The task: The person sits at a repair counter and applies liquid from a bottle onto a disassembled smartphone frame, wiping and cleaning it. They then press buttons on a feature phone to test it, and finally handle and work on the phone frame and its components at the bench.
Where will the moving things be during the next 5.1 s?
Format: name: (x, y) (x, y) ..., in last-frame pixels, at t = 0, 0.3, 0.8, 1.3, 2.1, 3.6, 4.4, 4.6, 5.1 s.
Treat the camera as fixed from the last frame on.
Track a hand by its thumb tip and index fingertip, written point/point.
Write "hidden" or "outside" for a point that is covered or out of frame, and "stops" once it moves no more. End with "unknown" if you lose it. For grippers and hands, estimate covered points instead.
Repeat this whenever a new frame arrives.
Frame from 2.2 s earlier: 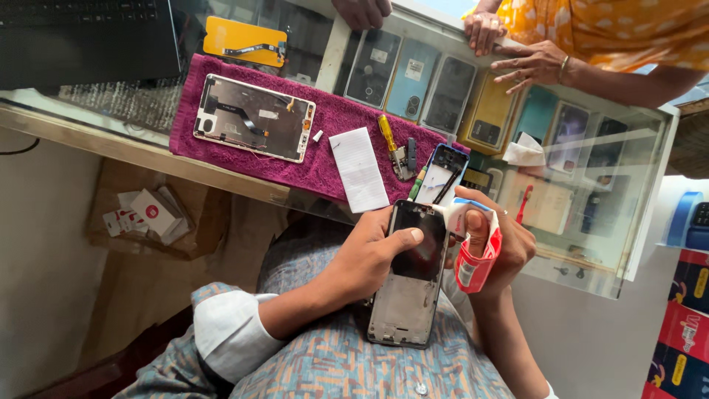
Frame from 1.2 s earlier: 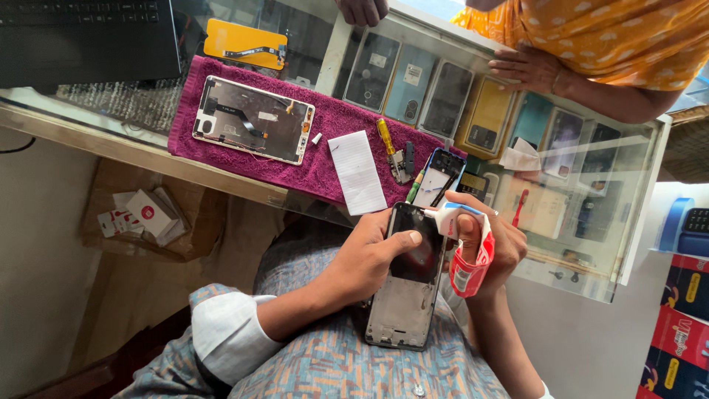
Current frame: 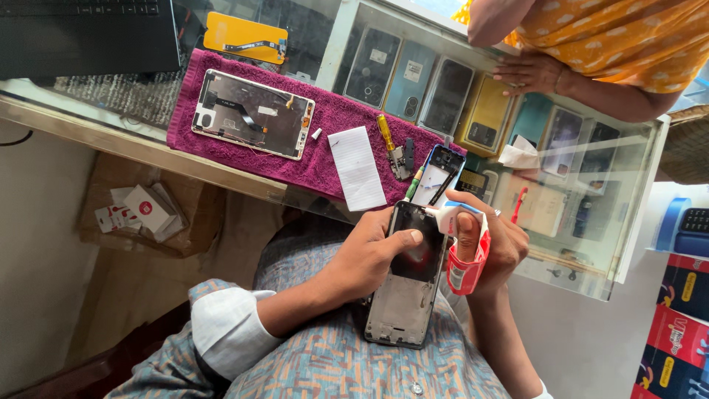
smartphone frame: (407, 275) (405, 276) (407, 277) (408, 273) (276, 210) (247, 196) (412, 239) (451, 257) (452, 265)
red and white glue tube: (465, 245) (464, 247) (464, 245) (541, 222) (390, 186) (400, 167) stops
left hand: (418, 235)/(428, 233) (417, 237)/(426, 235) (418, 235)/(427, 236) (416, 231)/(438, 225) (252, 171)/(283, 156) (240, 152)/(267, 145) (423, 190)/(437, 189) (460, 199)/(476, 215) (456, 213)/(457, 226)
right hand: (463, 206)/(458, 190) (462, 208)/(457, 192) (459, 204)/(454, 189) (525, 203)/(508, 189) (392, 190)/(393, 189) (335, 149)/(339, 150) (501, 209)/(496, 204) (497, 225)/(494, 223) (479, 230)/(475, 228)

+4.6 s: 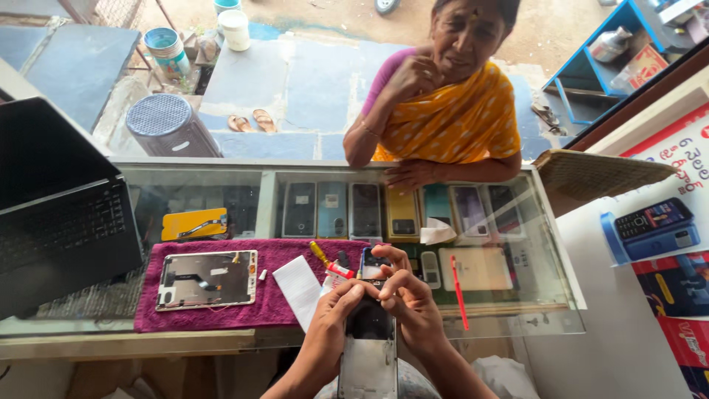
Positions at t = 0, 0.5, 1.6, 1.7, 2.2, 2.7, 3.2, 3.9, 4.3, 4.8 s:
smartphone frame: (370, 340) (369, 346) (328, 351) (328, 350) (338, 352) (338, 353) (341, 359) (337, 351) stops
left hand: (360, 290)/(377, 299) (356, 303)/(363, 313) (339, 322)/(341, 318) (339, 322)/(341, 318) (344, 321)/(347, 317) (331, 322)/(328, 276) (332, 319)/(343, 294) (335, 313)/(351, 295) (334, 309)/(349, 293) (341, 297)/(354, 294)
right hand: (384, 300)/(386, 300) (373, 309)/(377, 309) (352, 321)/(359, 309) (351, 321)/(358, 308) (363, 319)/(368, 309) (355, 305)/(363, 300) (356, 304)/(358, 294) (356, 302)/(362, 294) stops

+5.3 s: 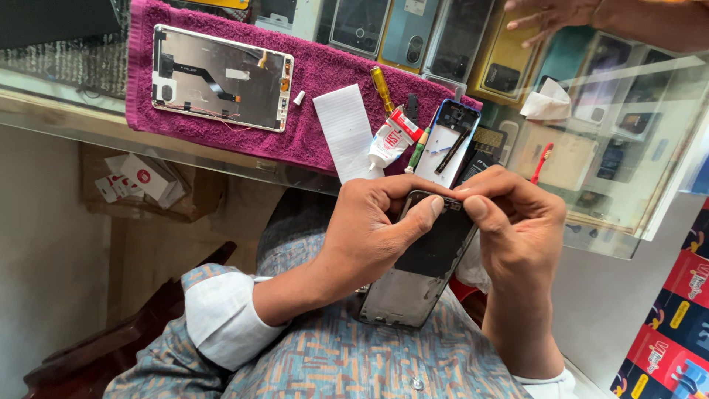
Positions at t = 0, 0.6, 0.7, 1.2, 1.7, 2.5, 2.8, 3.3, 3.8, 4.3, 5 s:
smartphone frame: (419, 264) (417, 269) (416, 269) (412, 265) (410, 263) (411, 254) (407, 248) (404, 253) (408, 264) (412, 274) (406, 263)
left hand: (438, 203)/(456, 198) (429, 210)/(454, 205) (430, 210)/(452, 204) (434, 213)/(450, 200) (434, 201)/(444, 193) (430, 183)/(442, 176) (423, 175)/(437, 167) (422, 182)/(436, 171) (431, 202)/(445, 192) (428, 213)/(445, 198) (404, 195)/(432, 188)
right hand: (473, 201)/(467, 198) (463, 203)/(468, 196) (461, 201)/(466, 196) (454, 194)/(458, 192) (451, 188)/(455, 185) (457, 172)/(459, 165) (459, 165)/(456, 161) (443, 177)/(446, 163) (453, 193)/(458, 179) (451, 203)/(457, 194) (440, 189)/(446, 187)

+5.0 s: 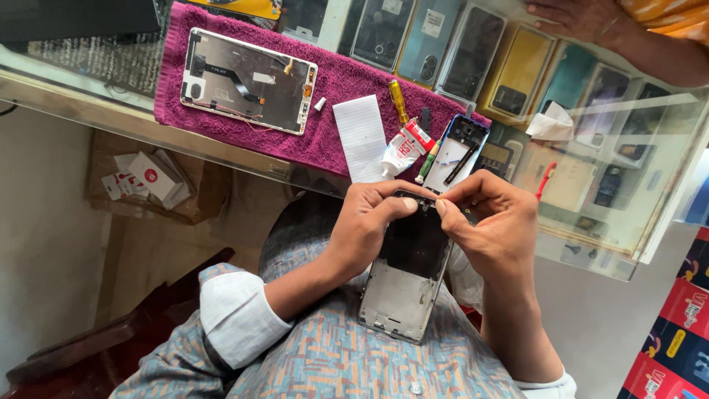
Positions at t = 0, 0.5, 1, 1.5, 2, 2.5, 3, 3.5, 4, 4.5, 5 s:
smartphone frame: (407, 267) (400, 252) (400, 246) (404, 245) (414, 258) (413, 257) (397, 225) (430, 189) (438, 192) (358, 161) (330, 142)
left hand: (408, 206)/(434, 202) (399, 187)/(422, 187) (414, 177)/(426, 175) (416, 174)/(430, 171) (426, 194)/(450, 186) (418, 195)/(445, 184) (390, 160)/(415, 146) (388, 147)/(387, 104) (356, 177)/(374, 178) (353, 182)/(354, 179) (330, 156)/(333, 149)
right hand: (441, 203)/(446, 202) (428, 183)/(433, 184) (426, 172)/(435, 172) (433, 169)/(439, 168) (455, 185)/(461, 181) (453, 183)/(458, 180) (464, 192)/(437, 200) (451, 197)/(448, 209) (458, 206)/(452, 209) (397, 179)/(393, 173) (415, 172)/(424, 165)

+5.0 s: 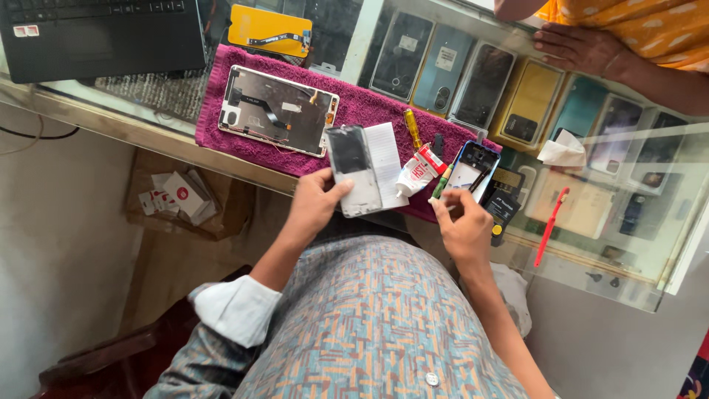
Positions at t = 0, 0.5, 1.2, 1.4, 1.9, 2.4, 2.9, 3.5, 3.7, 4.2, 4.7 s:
smartphone frame: (353, 171) (383, 162) stops
red and white glue tube: (420, 171) (418, 174) (559, 190) (606, 205) (687, 255) (593, 277) (504, 323) outside outside outside outside
small white glue cap: (341, 130) (341, 130) (358, 134) (363, 135) (374, 138) hidden hidden hidden hidden (354, 288) (439, 255)
left hand: (353, 184)/(355, 177) (377, 173)/(368, 170) (355, 128)/(342, 121) (355, 122)/(337, 117) (360, 129)/(355, 128) (440, 201)/(451, 199) (412, 230)/(420, 232) (327, 305)/(335, 302) (310, 313)/(320, 308) (270, 293)/(306, 271) (339, 260)/(380, 238)
right hand: (434, 201)/(444, 194) (430, 165)/(440, 152) (529, 185)/(523, 170) (540, 192)/(528, 173) (540, 221)/(531, 190) (521, 251)/(507, 220) (448, 263)/(449, 240) (362, 277)/(343, 281) (348, 282)/(335, 289) (372, 264)/(360, 252) (455, 229)/(455, 210)

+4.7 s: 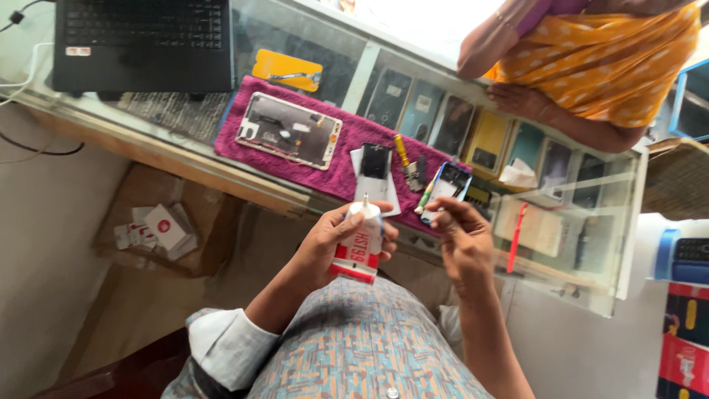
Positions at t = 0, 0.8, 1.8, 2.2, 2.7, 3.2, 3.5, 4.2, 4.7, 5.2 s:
red and white glue tube: (359, 243) (416, 191) (393, 191) (403, 221) (431, 254) (452, 235) (459, 231) (432, 247) (383, 218) (393, 206)
small white glue cap: (435, 219) (469, 180) (435, 185) (446, 206) (477, 229) (489, 229) (494, 226) (459, 225) (386, 182) (397, 174)
left hand: (359, 213)/(388, 205) (433, 200)/(429, 186) (412, 198)/(408, 183) (425, 217)/(424, 219) (450, 231)/(457, 256) (473, 240)/(462, 233) (482, 243)/(467, 215) (454, 229)/(449, 241) (377, 186)/(393, 204) (402, 190)/(403, 188)
right hand: (444, 214)/(442, 199) (474, 180)/(471, 175) (439, 186)/(440, 178) (448, 206)/(450, 197) (478, 230)/(480, 219) (491, 228)/(492, 220) (498, 226)/(497, 222) (459, 231)/(456, 226) (536, 229)/(482, 212) (533, 202)/(481, 180)

